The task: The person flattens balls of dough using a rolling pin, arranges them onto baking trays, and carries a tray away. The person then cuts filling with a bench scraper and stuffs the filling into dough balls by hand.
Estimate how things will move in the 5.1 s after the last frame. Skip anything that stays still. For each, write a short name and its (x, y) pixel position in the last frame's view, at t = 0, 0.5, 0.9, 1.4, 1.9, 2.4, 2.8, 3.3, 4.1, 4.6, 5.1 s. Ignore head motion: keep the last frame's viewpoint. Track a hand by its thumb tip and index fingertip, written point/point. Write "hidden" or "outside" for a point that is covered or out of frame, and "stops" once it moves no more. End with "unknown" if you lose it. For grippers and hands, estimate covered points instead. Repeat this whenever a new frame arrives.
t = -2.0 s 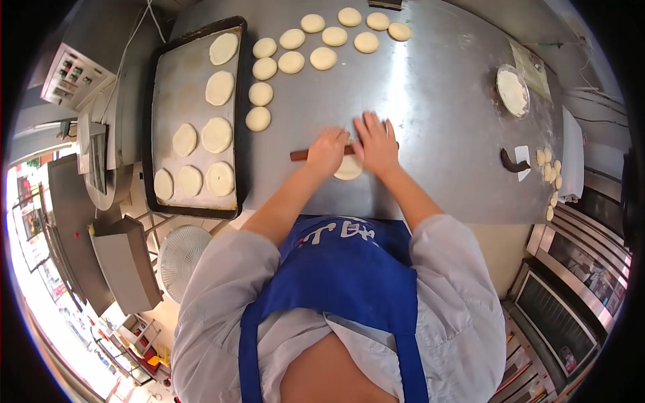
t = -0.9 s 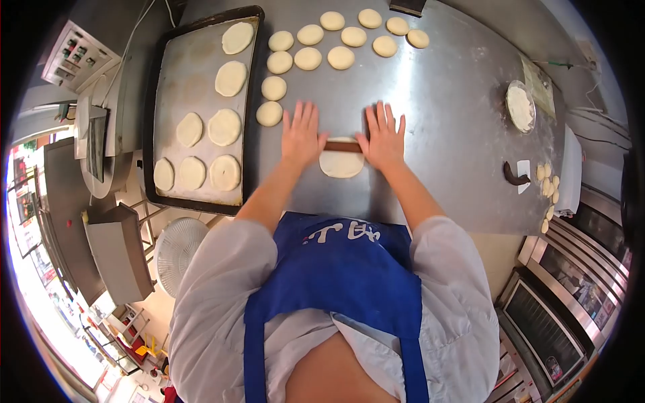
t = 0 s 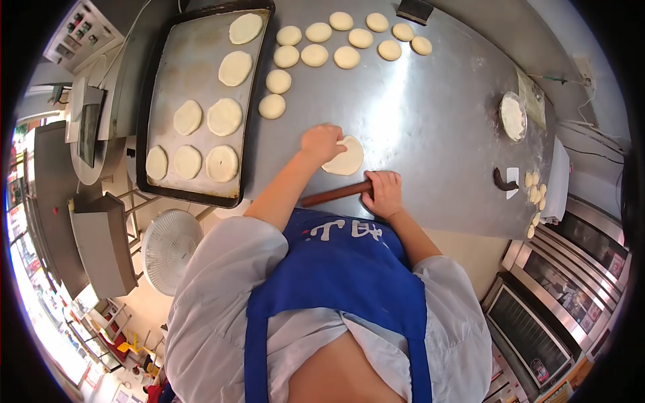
wooden rolling pin: (345, 191) (350, 181) (357, 174) (349, 173) (344, 182) (321, 140) (323, 137) (320, 138) (355, 145) (355, 195) (309, 129)
round piece of dough: (344, 155) (222, 130) (167, 117) (159, 120) stops
round piece of dough: (272, 106) (272, 106) (272, 106) (272, 106) (270, 107) (358, 167) (356, 170) (357, 165) (358, 157) (352, 163) (347, 161)
left hand: (345, 147)/(337, 139) (196, 120)/(212, 113) (149, 110)/(163, 105) (184, 116)/(172, 108) (322, 182)/(326, 171) (305, 164)/(302, 146) (307, 159)/(304, 140) (306, 160)/(303, 141) (348, 126)/(348, 109) (348, 155)/(332, 140) (310, 157)/(297, 145)
right hand: (365, 192)/(368, 172) (369, 190)/(376, 178) (375, 192)/(381, 182) (360, 184)/(366, 171) (263, 110)/(271, 96) (354, 153)/(359, 147) (335, 163)/(339, 140) (329, 148)/(345, 117) (374, 132)/(385, 119) (378, 193)/(379, 185) (323, 148)/(330, 131)

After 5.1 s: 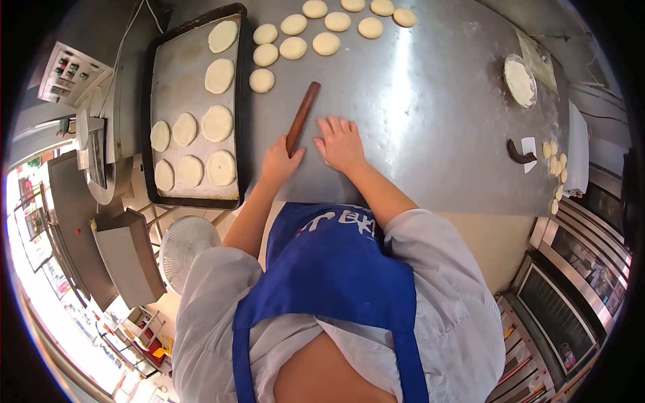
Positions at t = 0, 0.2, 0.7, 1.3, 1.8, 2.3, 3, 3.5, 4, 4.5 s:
wooden rolling pin: (299, 123) (323, 150) (338, 144) (343, 159) (347, 171) (347, 160) (321, 149) (301, 141) (302, 136) (307, 132)
round piece of dough: (341, 149) (339, 149) (343, 144) (346, 145) (272, 119) (198, 82) (188, 85) stops
round piece of dough: (262, 81) (262, 81) (262, 81) (262, 81) (262, 81) (262, 81) (259, 81) (343, 153) (345, 161) (345, 158)
left hand: (304, 151)/(291, 140) (319, 159)/(313, 142) (329, 150)/(320, 118) (341, 138)/(335, 129) (242, 111)/(255, 102) (182, 71)/(191, 70) (334, 178)/(332, 164) (299, 154)/(294, 136) stops
right hand: (317, 140)/(321, 122) (333, 139)/(339, 119) (359, 144)/(366, 121) (358, 169)/(359, 142) (371, 171)/(372, 161) (370, 173)/(375, 162) (258, 86)/(264, 73) (350, 141)/(352, 131) (322, 162)/(330, 152) (311, 148)/(317, 118)

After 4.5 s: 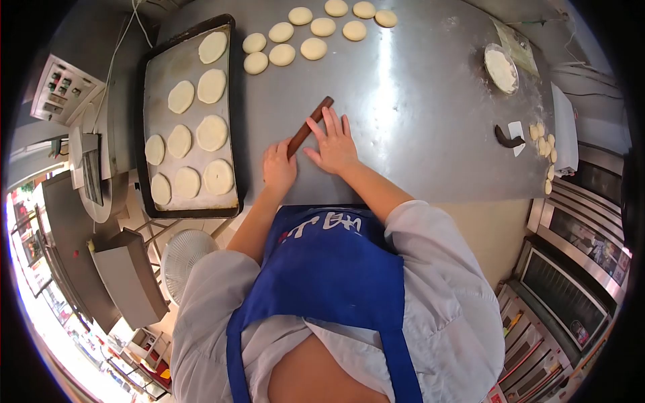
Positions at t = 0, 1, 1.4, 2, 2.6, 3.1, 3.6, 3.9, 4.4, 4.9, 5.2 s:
wooden rolling pin: (300, 136) (329, 132) (344, 174) (331, 165) (330, 157) (343, 187) (348, 169) (342, 170) (341, 166) (331, 161) (315, 158)
round piece of dough: (340, 157) (338, 150) (345, 156) (328, 151) (328, 148) (328, 156) (159, 107) (161, 107) (163, 106) (154, 108) (154, 108)
round piece of dough: (313, 48) (313, 48) (313, 48) (313, 48) (313, 48) (313, 48) (313, 48) (313, 48) (313, 48) (317, 49) (304, 60)
left hand: (293, 155)/(289, 137) (328, 119)/(326, 102) (349, 154)/(340, 149) (317, 181)/(308, 152) (321, 169)/(313, 139) (326, 150)/(320, 148) (139, 106)/(152, 95) (153, 96)/(157, 95) (156, 96)/(153, 92) (308, 164)/(309, 141) (312, 170)/(310, 153)
right hand: (306, 150)/(310, 121) (348, 110)/(358, 90) (361, 175)/(362, 162) (355, 176)/(358, 153) (358, 164)/(353, 142) (374, 174)/(366, 169) (373, 181)/(370, 171) (365, 183)/(363, 172) (367, 174)/(364, 163) (324, 55)/(341, 50) (303, 67)/(311, 56)

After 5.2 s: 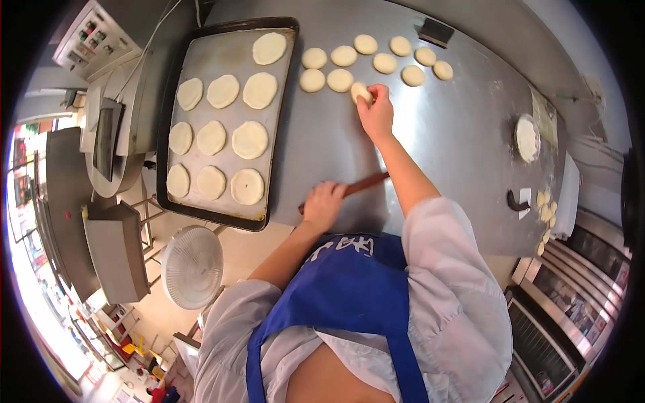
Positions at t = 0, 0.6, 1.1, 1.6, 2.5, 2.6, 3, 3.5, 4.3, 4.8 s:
wooden rolling pin: (347, 190) (344, 161) (334, 160) (369, 182) (366, 185) (368, 180) (370, 165) (364, 215) (366, 165) (360, 219)
round piece of dough: (362, 94) (371, 195) (371, 190) (371, 185) (368, 185) (368, 185) (368, 182) (370, 190) (363, 183) (371, 192)
left hand: (341, 200)/(343, 184) (338, 174)/(337, 156) (320, 183)/(318, 165) (354, 179)/(350, 151) (355, 172)/(343, 149) (355, 180)/(349, 151) (358, 143)/(362, 122) (371, 181)/(364, 169) (357, 147)/(356, 130) (372, 181)/(358, 169)
right hand: (359, 100)/(369, 91) (352, 184)/(358, 182) (346, 170)/(363, 142) (382, 175)/(393, 167) (385, 189)/(386, 182) (385, 190)/(386, 180) (389, 153)/(403, 135) (386, 216)/(388, 207) (380, 155)/(396, 135) (383, 215)/(385, 207)

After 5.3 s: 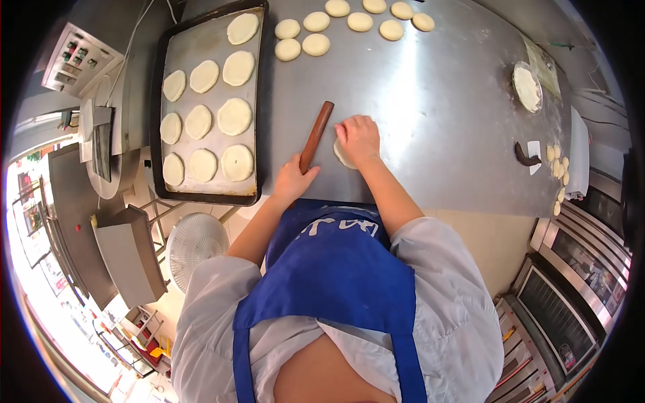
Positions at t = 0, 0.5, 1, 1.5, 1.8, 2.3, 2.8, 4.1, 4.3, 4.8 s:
wooden rolling pin: (314, 139) (343, 154) (350, 140) (345, 164) (314, 120) (315, 116) (330, 130) (314, 123) (328, 121) (350, 121)
round piece of dough: (349, 151) (355, 149) (360, 149) (329, 133) (215, 42) (210, 35) stops
round piece of dough: (315, 44) (315, 44) (315, 44) (315, 44) (315, 44) (315, 44) (313, 44) (355, 143) (356, 142) (357, 138)
left hand: (318, 167)/(303, 158) (336, 163)/(333, 138) (365, 136)/(361, 121) (312, 123)/(313, 120) (195, 37)/(209, 30) (208, 30)/(192, 23) (321, 156)/(329, 135) (302, 151)/(299, 128) (318, 146)/(315, 124) (333, 99)/(328, 77)
right hand: (337, 126)/(345, 128) (362, 158)/(372, 143) (372, 138)/(380, 126) (374, 154)/(373, 145) (346, 116)/(342, 101) (346, 118)/(342, 100) (313, 45)/(325, 38) (327, 132)/(341, 103) (329, 129)/(340, 99) (365, 97)/(376, 88)

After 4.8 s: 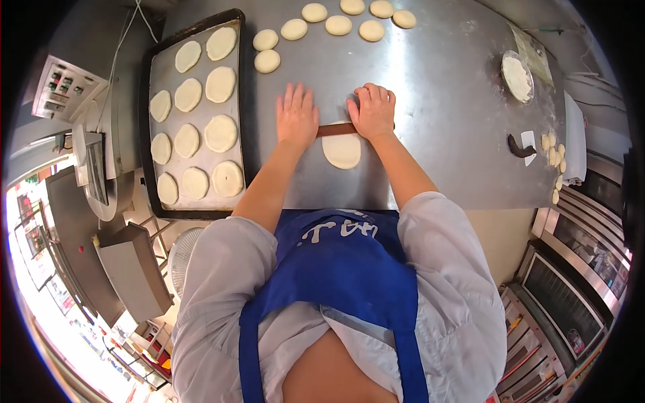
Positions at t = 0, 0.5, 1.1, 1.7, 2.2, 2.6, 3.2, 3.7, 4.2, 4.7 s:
wooden rolling pin: (334, 130) (347, 185) (334, 166) (328, 149) (338, 177) (369, 164) (381, 88) stops
round piece of dough: (342, 146) (352, 158) (333, 153) (331, 149) (336, 150) (320, 170) (163, 66) (169, 63) (157, 68) (157, 68)
left hand: (315, 108)/(308, 87) (355, 156)/(350, 147) (323, 188)/(312, 156) (316, 161)/(309, 134) (332, 146)/(321, 138) (299, 154)/(310, 153) (145, 65)/(155, 55) (167, 58)/(158, 52) (156, 172)/(141, 166) (151, 166)/(152, 166)
right hand: (347, 103)/(358, 93) (371, 180)/(372, 170) (359, 176)/(359, 152) (347, 149)/(350, 121) (363, 175)/(364, 158) (393, 164)/(396, 154) (357, 159)/(364, 137) (300, 165)/(302, 144) (243, 157)/(252, 139) (238, 150)/(254, 141)

